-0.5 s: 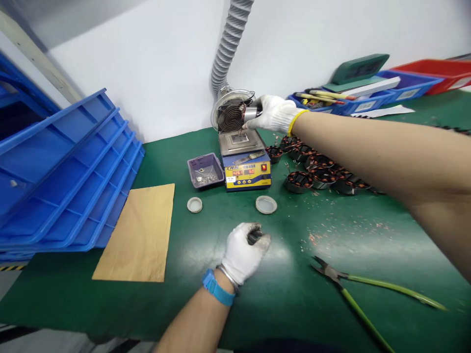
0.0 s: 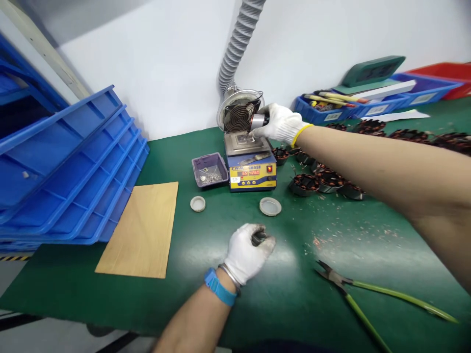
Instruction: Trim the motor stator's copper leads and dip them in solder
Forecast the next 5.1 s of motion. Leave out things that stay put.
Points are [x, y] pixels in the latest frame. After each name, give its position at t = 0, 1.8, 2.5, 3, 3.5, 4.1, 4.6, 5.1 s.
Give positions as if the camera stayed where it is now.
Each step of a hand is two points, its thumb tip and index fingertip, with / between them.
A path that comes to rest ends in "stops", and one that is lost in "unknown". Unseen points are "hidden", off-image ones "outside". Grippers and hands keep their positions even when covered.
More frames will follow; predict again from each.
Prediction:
copper-wound motor stator: hidden hidden outside outside [318, 270] [280, 288] [356, 325] [453, 340]

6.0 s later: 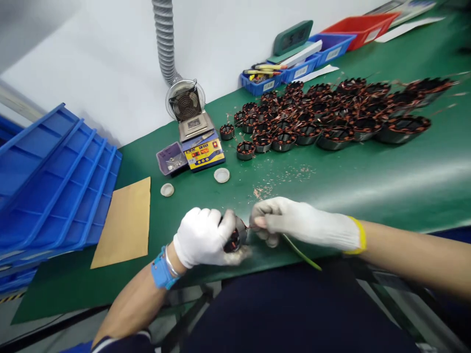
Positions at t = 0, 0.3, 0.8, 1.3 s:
copper-wound motor stator: [234, 235] [223, 237] [226, 234] hidden
left hand: [248, 245]/[230, 217] [223, 209]/[232, 229] [233, 216]/[230, 222] unknown
right hand: [254, 219]/[258, 229] [251, 218]/[252, 225] [245, 214]/[257, 223] [243, 211]/[232, 191]

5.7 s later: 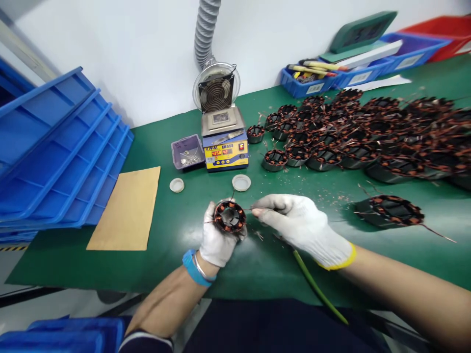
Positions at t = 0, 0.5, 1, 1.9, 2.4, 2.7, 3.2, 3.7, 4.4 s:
copper-wound motor stator: [230, 219] [242, 223] [248, 244] [251, 234] [235, 216] [231, 214] [250, 227] [250, 231] [239, 224]
left hand: [212, 201]/[230, 202] [229, 210]/[245, 209] unknown
right hand: [252, 208]/[252, 213] [256, 204]/[259, 210] [268, 220]/[265, 235] [259, 211]/[258, 218] [250, 215]/[248, 205] [241, 209]/[236, 210] [242, 207]/[241, 211] [249, 208]/[244, 211] [308, 183]/[314, 194]

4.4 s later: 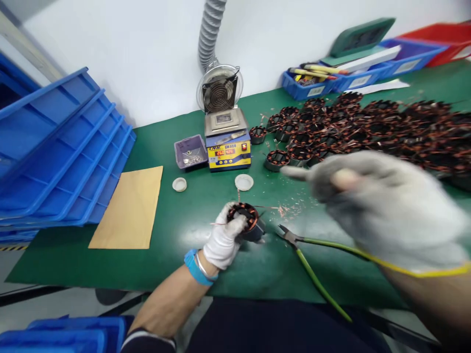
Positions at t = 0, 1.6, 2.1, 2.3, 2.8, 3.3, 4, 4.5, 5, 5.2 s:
copper-wound motor stator: [245, 222] [259, 239] [249, 230] [251, 231] [255, 234] [253, 232] [253, 235] [250, 237] stops
green-handled cutting pliers: [308, 250] [308, 250] [314, 243] [317, 240] [340, 239] [312, 262] [314, 263] [310, 254] stops
left hand: [247, 214]/[243, 209] [282, 256]/[263, 222] [269, 240]/[248, 215] [269, 241]/[251, 217] [262, 239]/[258, 212] [257, 236]/[255, 211] [260, 240]/[257, 214] [260, 253]/[257, 230] [262, 258]/[258, 229] [261, 259]/[259, 229]
right hand: [316, 180]/[322, 191] [313, 272]/[309, 223] unknown

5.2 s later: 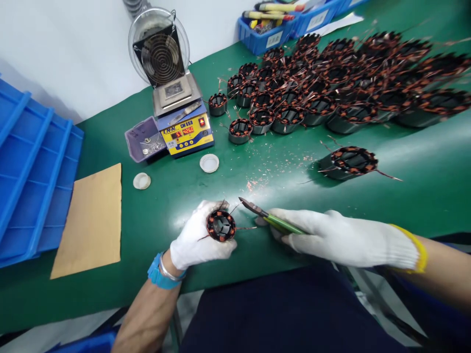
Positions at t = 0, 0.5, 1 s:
left hand: [231, 243]/[227, 212] [230, 255]/[232, 209] [229, 256]/[236, 208]
right hand: [280, 243]/[256, 218] [284, 229]/[264, 223] [286, 232]/[261, 221]

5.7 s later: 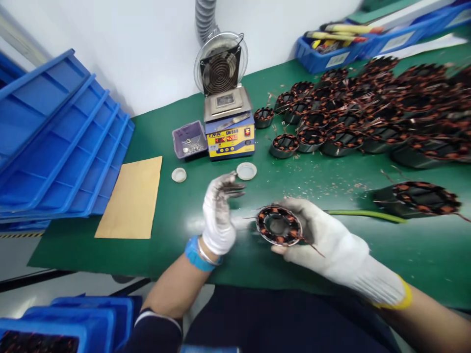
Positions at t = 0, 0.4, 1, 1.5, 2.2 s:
copper-wound motor stator: [280, 226] [283, 232] [293, 220] [278, 160] [266, 152]
left hand: [227, 198]/[241, 192] [271, 223]/[250, 228] [272, 218]/[253, 223] [246, 193]/[239, 198] [255, 207]/[251, 203]

